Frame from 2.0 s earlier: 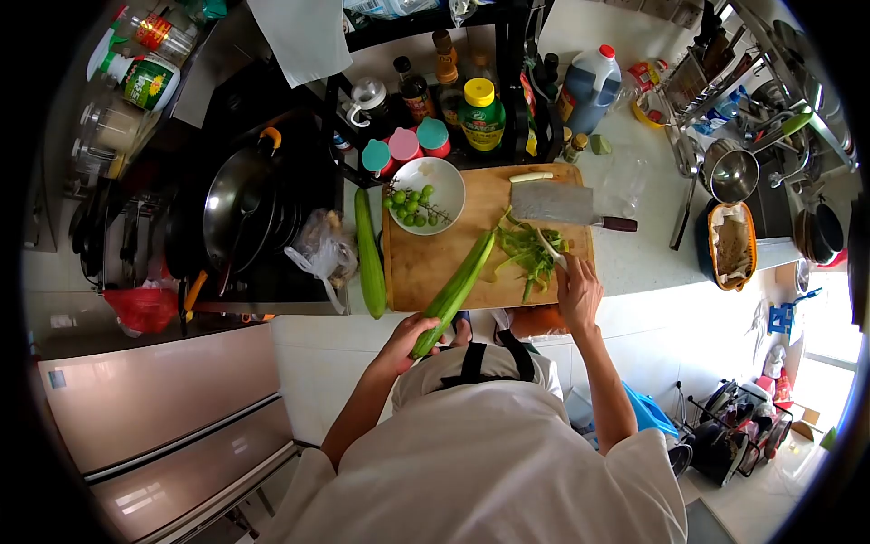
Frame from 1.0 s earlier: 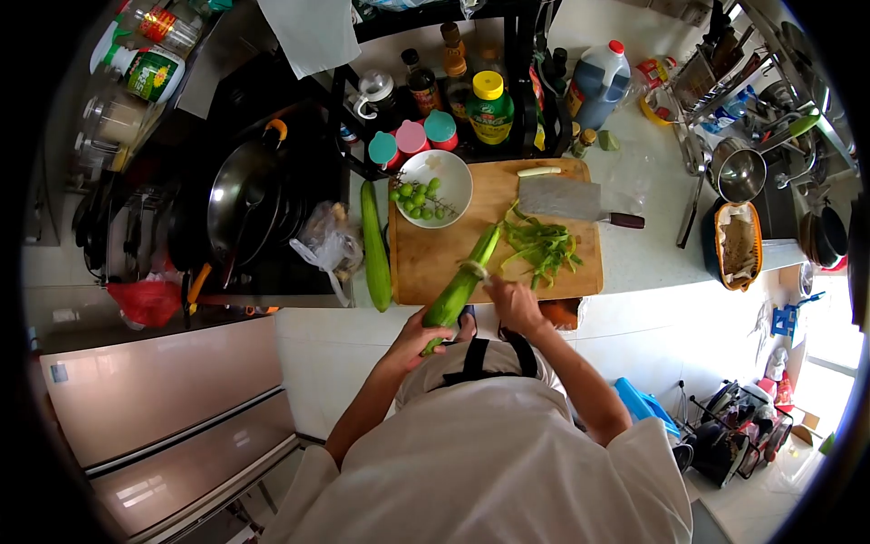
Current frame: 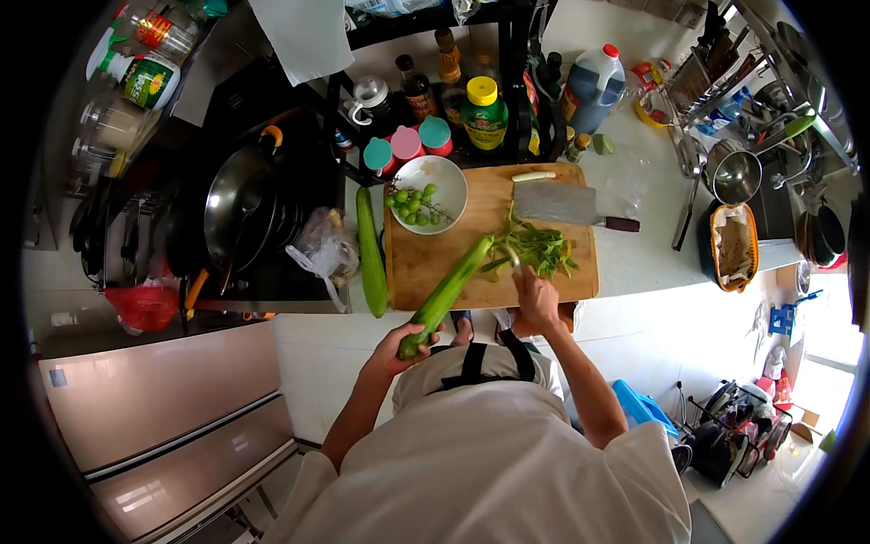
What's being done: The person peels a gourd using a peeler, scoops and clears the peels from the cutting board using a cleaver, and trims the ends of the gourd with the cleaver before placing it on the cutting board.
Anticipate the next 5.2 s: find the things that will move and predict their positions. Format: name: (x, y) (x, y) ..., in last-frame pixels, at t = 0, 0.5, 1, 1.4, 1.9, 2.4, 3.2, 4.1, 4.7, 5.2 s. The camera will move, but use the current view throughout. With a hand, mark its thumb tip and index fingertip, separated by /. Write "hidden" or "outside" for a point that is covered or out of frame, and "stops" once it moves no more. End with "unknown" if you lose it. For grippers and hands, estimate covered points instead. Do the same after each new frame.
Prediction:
white vegetable peeler: (514, 260) (476, 273) (503, 244) (507, 242) (502, 243) (498, 246) (520, 235) (485, 271) (474, 272) (483, 257)
left hand: (419, 327)/(435, 318) (420, 328)/(435, 320) (422, 336)/(429, 319) (415, 333)/(425, 318) (422, 338)/(419, 308) (408, 337)/(413, 302) (385, 331)/(409, 306) (404, 341)/(417, 313) (429, 355)/(422, 312) (450, 287)/(462, 289)
right hand: (516, 277)/(523, 275) (485, 288)/(490, 287) (499, 258)/(510, 249) (507, 256)/(513, 258) (502, 256)/(510, 255) (504, 260)/(510, 261) (523, 249)/(530, 249) (489, 284)/(496, 284) (460, 288)/(478, 305) (474, 273)/(475, 292)

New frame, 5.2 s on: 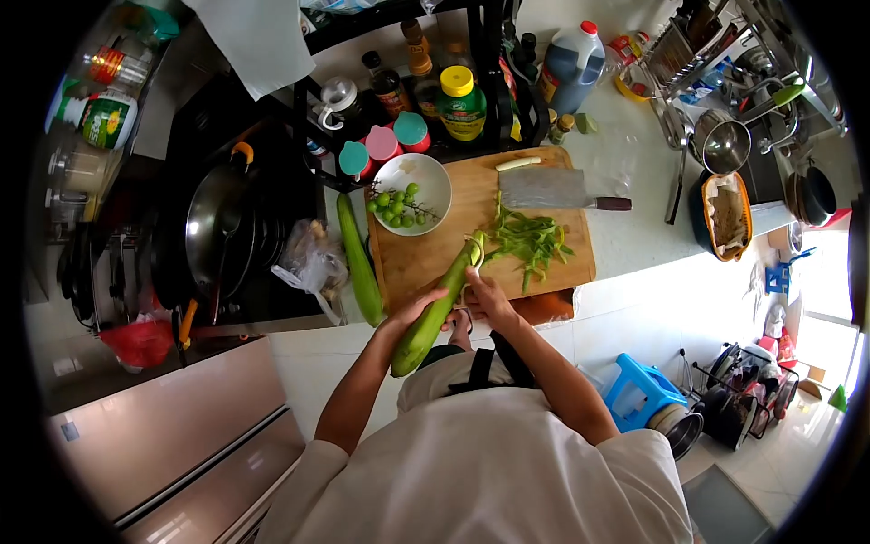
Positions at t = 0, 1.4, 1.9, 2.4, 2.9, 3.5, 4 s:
long green gourd: (436, 307) (438, 255) (452, 263) (450, 294) (444, 298) (451, 302) (456, 300)
white vegetable peeler: (476, 254) (502, 267) (542, 266) (553, 297) (553, 269) (571, 262) (511, 267)
left hand: (445, 290)/(457, 289) (462, 264)/(455, 243) (470, 264)/(460, 245) (406, 344)/(427, 289) (389, 310)/(423, 303) (415, 319)/(433, 310) (443, 333)/(437, 317)
right hand: (468, 272)/(471, 292) (505, 281)/(507, 280) (548, 278)/(548, 279) (570, 306)/(566, 298) (566, 276)/(567, 277) (574, 275)/(578, 281) (521, 283)/(522, 280)

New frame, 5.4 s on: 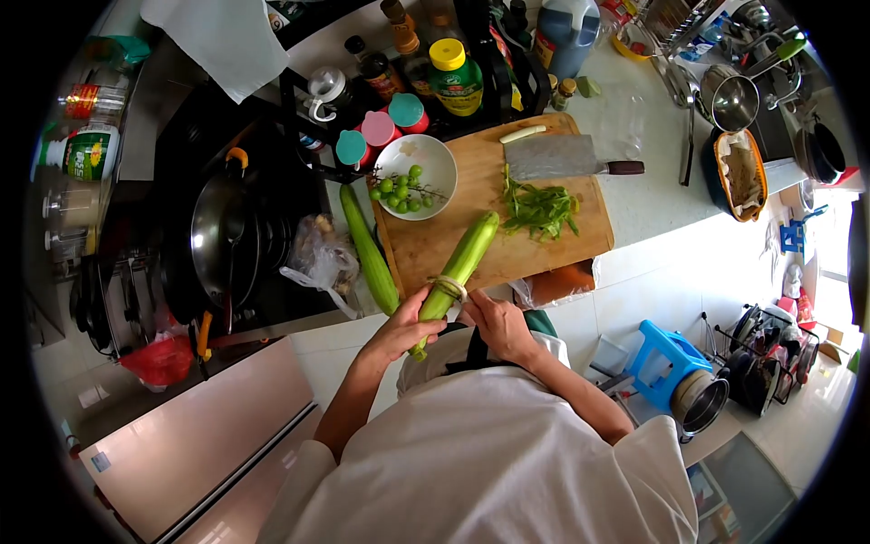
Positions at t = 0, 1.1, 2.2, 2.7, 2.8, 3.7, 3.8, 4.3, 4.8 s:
white vegetable peeler: (453, 290) (504, 232) (502, 221) (503, 225) (494, 233) (502, 215) (508, 220) (542, 208) (475, 279)
left hand: (448, 325)/(452, 289) (448, 327)/(449, 290) (441, 298)/(432, 266) (430, 299)/(434, 289) (428, 296)/(434, 288) (444, 305)/(444, 295) (452, 305)/(450, 295) (443, 298)/(454, 302) (456, 299)/(466, 296)
right hand: (469, 308)/(476, 306) (509, 252)/(514, 250) (506, 236)/(513, 237) (507, 245)/(517, 247) (499, 250)/(509, 249) (510, 226)/(518, 229) (513, 228)/(521, 229) (546, 223)/(548, 227) (486, 295)/(492, 295)

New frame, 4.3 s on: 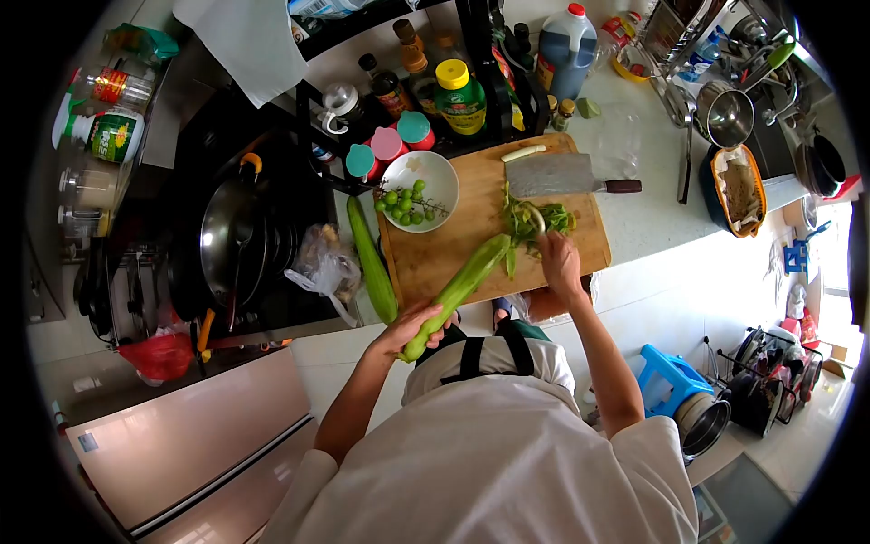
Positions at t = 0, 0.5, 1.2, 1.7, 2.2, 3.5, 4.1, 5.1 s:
white vegetable peeler: (538, 223) (472, 289) (536, 237) (533, 235) (472, 292) (518, 228) (521, 230) (521, 266)
left hand: (439, 305)/(450, 311) (452, 306)/(462, 305) (446, 313)/(454, 312) (447, 319)/(456, 314) (454, 322)/(457, 312) (449, 331)/(448, 305) (451, 328)/(450, 305) (444, 322)/(447, 318)
right hand: (542, 237)/(545, 241) (481, 304)/(487, 305) (536, 245)/(545, 246) (534, 255)/(541, 262) (484, 308)/(492, 310) (518, 242)/(529, 246) (525, 245)/(536, 248) (519, 277)/(530, 278)

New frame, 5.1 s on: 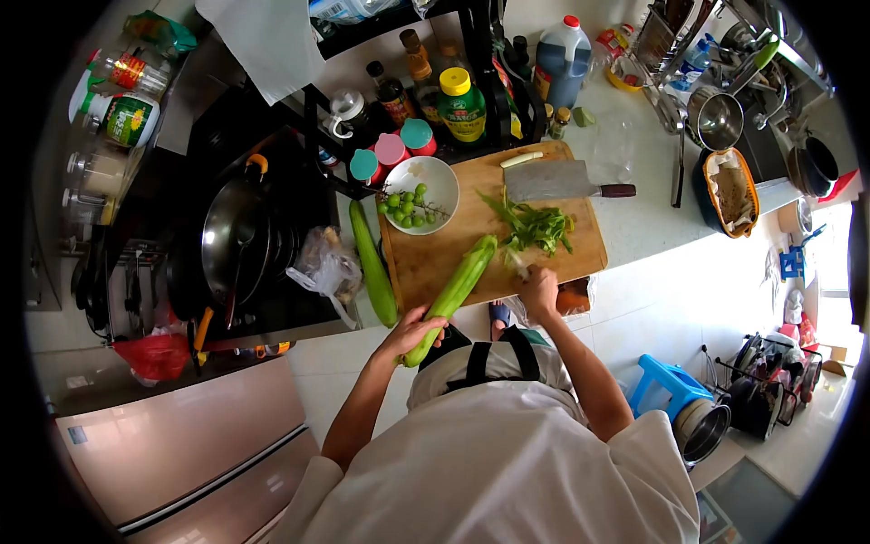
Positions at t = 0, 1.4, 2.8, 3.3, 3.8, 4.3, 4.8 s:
white vegetable peeler: (519, 268) (459, 301) (481, 253) (513, 228) (474, 269) (479, 249) (525, 223)
left hand: (444, 320)/(446, 317) (456, 323)/(455, 309) (450, 323)/(448, 303) (443, 326)/(445, 311) (449, 312)/(451, 307) (449, 313)/(445, 297) (447, 317)/(446, 307)
right hand: (518, 278)/(528, 280) (469, 313)/(478, 312) (488, 263)/(497, 267) (514, 239)/(521, 246) (483, 283)/(489, 283) (484, 259)/(492, 259) (527, 236)/(535, 239)

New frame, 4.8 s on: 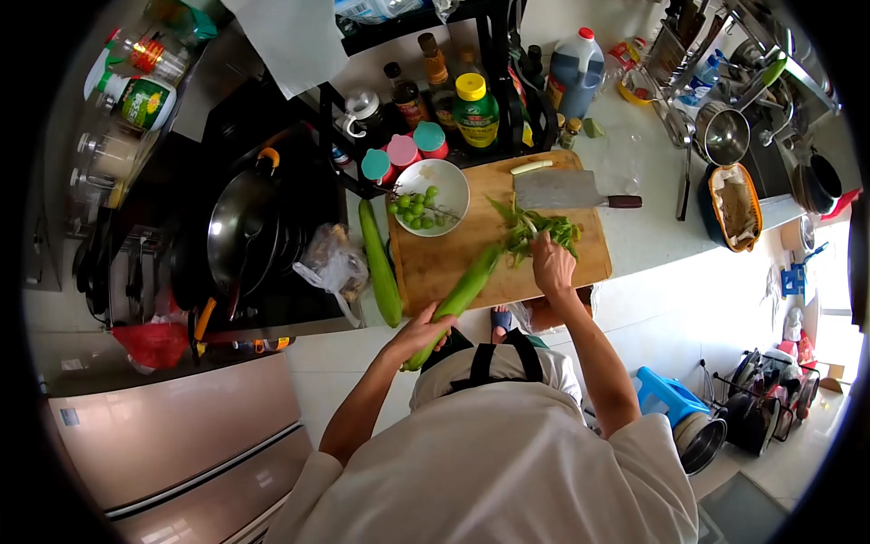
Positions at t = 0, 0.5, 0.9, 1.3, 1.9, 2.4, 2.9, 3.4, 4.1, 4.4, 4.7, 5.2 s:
long green gourd: (455, 302) (457, 299) (455, 298) (450, 290) (437, 300) (437, 300) (455, 288) (459, 290) (460, 291) stops
white vegetable peeler: (533, 230) (531, 244) (538, 248) (534, 257) (532, 259) (568, 254) (508, 269) (479, 274) (517, 237) (497, 245) (509, 240) (489, 266)
left hand: (453, 319)/(452, 309) (456, 309)/(450, 309) (454, 310)/(446, 307) (447, 309)/(437, 281) (510, 262)/(507, 253) (512, 259)/(513, 221) (457, 304)/(443, 285) (466, 306)/(452, 288) (466, 305)/(452, 288) (470, 308)/(453, 294) (469, 306)/(454, 291) (474, 303)/(470, 288)
right hand: (534, 242)/(542, 245) (535, 261)/(541, 266) (544, 263)/(549, 270) (539, 273)/(537, 278) (537, 275)/(540, 283) (568, 269)/(566, 274) (515, 285)/(517, 291) (489, 287)/(497, 286) (521, 247)/(526, 251) (500, 262)/(507, 247) (517, 255)/(522, 247) (496, 280)/(505, 280)

